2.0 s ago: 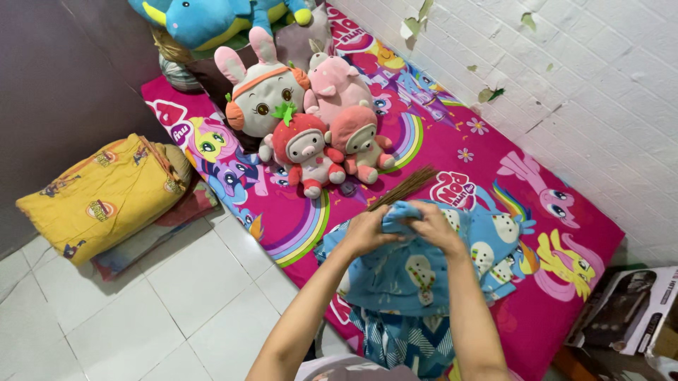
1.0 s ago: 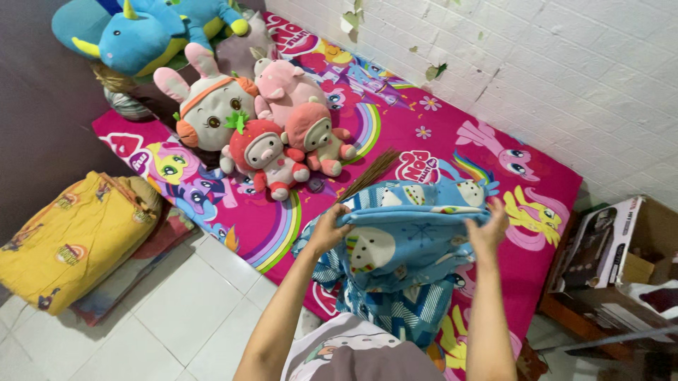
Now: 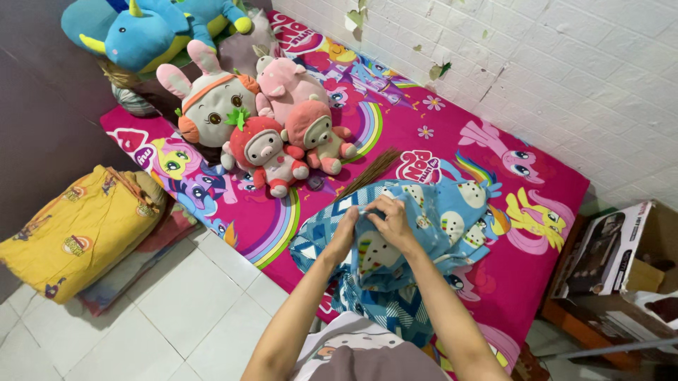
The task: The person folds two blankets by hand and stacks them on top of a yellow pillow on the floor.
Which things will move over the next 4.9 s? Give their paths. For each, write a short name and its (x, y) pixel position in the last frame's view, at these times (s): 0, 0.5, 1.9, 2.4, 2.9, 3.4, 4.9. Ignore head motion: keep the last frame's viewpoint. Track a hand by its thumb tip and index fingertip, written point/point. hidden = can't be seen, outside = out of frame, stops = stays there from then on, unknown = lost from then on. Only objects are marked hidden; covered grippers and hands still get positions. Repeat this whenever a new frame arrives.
light blue snowman blanket: (413, 228) (413, 233) outside outside outside outside outside
left hand: (361, 214)/(365, 213) (359, 267)/(370, 264) outside outside outside outside outside
right hand: (367, 217)/(367, 213) (403, 242)/(399, 231) (91, 340)/(60, 317) (169, 281)/(145, 274) (185, 290)/(162, 282) (205, 271)/(186, 256) (181, 254)/(179, 256)

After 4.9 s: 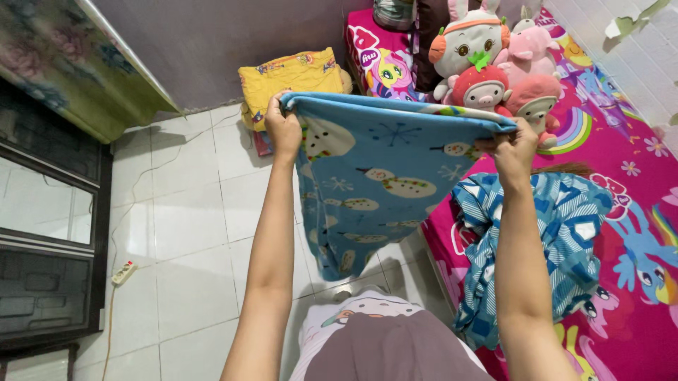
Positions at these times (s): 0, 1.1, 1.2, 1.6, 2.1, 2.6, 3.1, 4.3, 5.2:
light blue snowman blanket: (376, 169) (377, 192) (369, 203) (376, 196) (386, 159) (390, 142) (376, 152) (384, 194) (398, 155)
left hand: (289, 105)/(289, 92) (398, 132)/(411, 118) (407, 141)/(405, 117) (402, 173)/(375, 135) (317, 118)/(311, 120) (305, 109)/(305, 100) (288, 92)/(287, 90) (411, 163)/(403, 151) (306, 110)/(302, 101)
right hand: (497, 125)/(495, 125) (400, 158)/(392, 143) (398, 152)/(390, 137) (396, 141)/(391, 133) (473, 121)/(469, 100) (488, 126)/(518, 80) (486, 125)/(486, 116) (429, 151)/(428, 142) (516, 130)/(522, 120)

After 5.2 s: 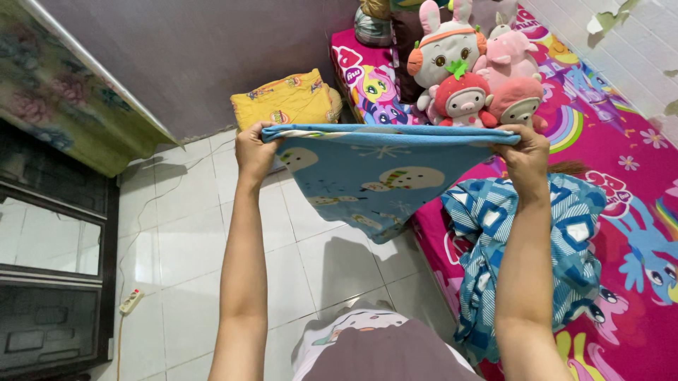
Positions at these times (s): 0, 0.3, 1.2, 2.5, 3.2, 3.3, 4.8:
light blue snowman blanket: (376, 173) (373, 175) (356, 254) (326, 225) (289, 126) (282, 111) (257, 68)
left hand: (284, 136)/(279, 128) (282, 139)/(279, 133) (319, 207)/(319, 214) (256, 184)/(260, 186) (219, 107)/(225, 106) (210, 90)/(215, 90) (230, 90)/(229, 94)
right hand: (491, 140)/(496, 131) (487, 149)/(489, 138) (393, 210)/(391, 210) (386, 174)/(385, 170) (327, 79)/(328, 80) (322, 62)/(325, 64) (298, 69)/(310, 59)

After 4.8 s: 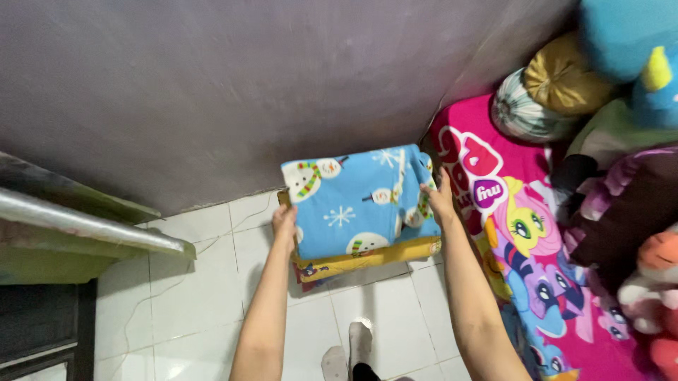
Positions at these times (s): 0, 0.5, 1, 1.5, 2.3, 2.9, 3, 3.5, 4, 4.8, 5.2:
light blue snowman blanket: (360, 201) (359, 188) (355, 175) (358, 208) (357, 204) outside stops
left hand: (296, 206)/(289, 204) (306, 219)/(298, 227) (301, 207)/(297, 199) (319, 255)/(298, 259) (319, 240)/(288, 251) (410, 321)/(408, 319) (425, 340)/(422, 336) outside outside outside outside
right hand: (420, 187)/(440, 167) (401, 203)/(401, 207) (402, 170)/(402, 163) (399, 238)/(421, 241) (400, 223)/(417, 229) (484, 357)/(473, 348) outside/(496, 380) outside outside outside outside

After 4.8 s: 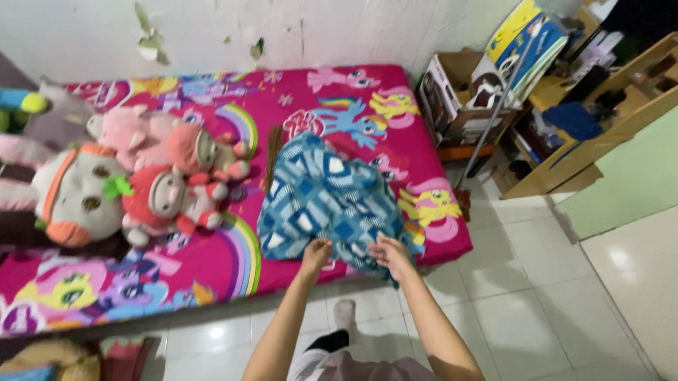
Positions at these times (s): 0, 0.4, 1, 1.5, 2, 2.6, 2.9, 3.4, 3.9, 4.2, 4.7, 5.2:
teal geometric-patterned blanket: (326, 203) (327, 206) (334, 199) (358, 181) (373, 186) (391, 151) (383, 171) (383, 181) (379, 177) (375, 188) (382, 189) (383, 220)
left hand: (333, 237)/(333, 237) (350, 216)/(348, 218) (355, 217)/(347, 218) (358, 178)/(328, 179) (377, 141)/(370, 133) (341, 191)/(330, 184) (330, 173)/(316, 168) (388, 149)/(372, 139) (341, 190)/(340, 185) (348, 194)/(349, 196) (389, 193)/(386, 195) (359, 260)/(352, 249)
right hand: (378, 239)/(375, 236) (365, 235)/(365, 235) (373, 194)/(373, 198) (421, 126)/(416, 129) (428, 120)/(425, 92) (486, 57)/(481, 55) (428, 89)/(435, 64) (390, 132)/(376, 126) (408, 93)/(404, 85) (407, 131)/(412, 125) (407, 168)/(410, 169) (363, 208)/(350, 212)

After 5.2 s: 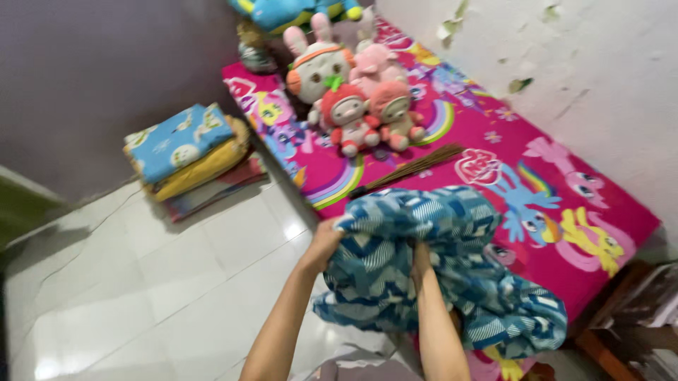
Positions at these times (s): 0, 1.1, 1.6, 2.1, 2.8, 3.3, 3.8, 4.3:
teal geometric-patterned blanket: (418, 265) (200, 298) (201, 289) (206, 250) (204, 235) (158, 264) (152, 270) (186, 259)
left hand: (350, 233)/(357, 226) (151, 247)/(152, 237) (225, 231)/(225, 219) (205, 210)/(206, 200) (126, 178)/(125, 172) (202, 207)/(195, 189) (201, 231)/(207, 223) (215, 229)/(218, 225)
right hand: (412, 235)/(404, 229) (281, 221)/(274, 219) (237, 237)/(228, 216) (247, 173)/(235, 163) (284, 181)/(279, 167) (200, 222)/(202, 195) (190, 210)/(189, 208) (223, 179)/(223, 177)

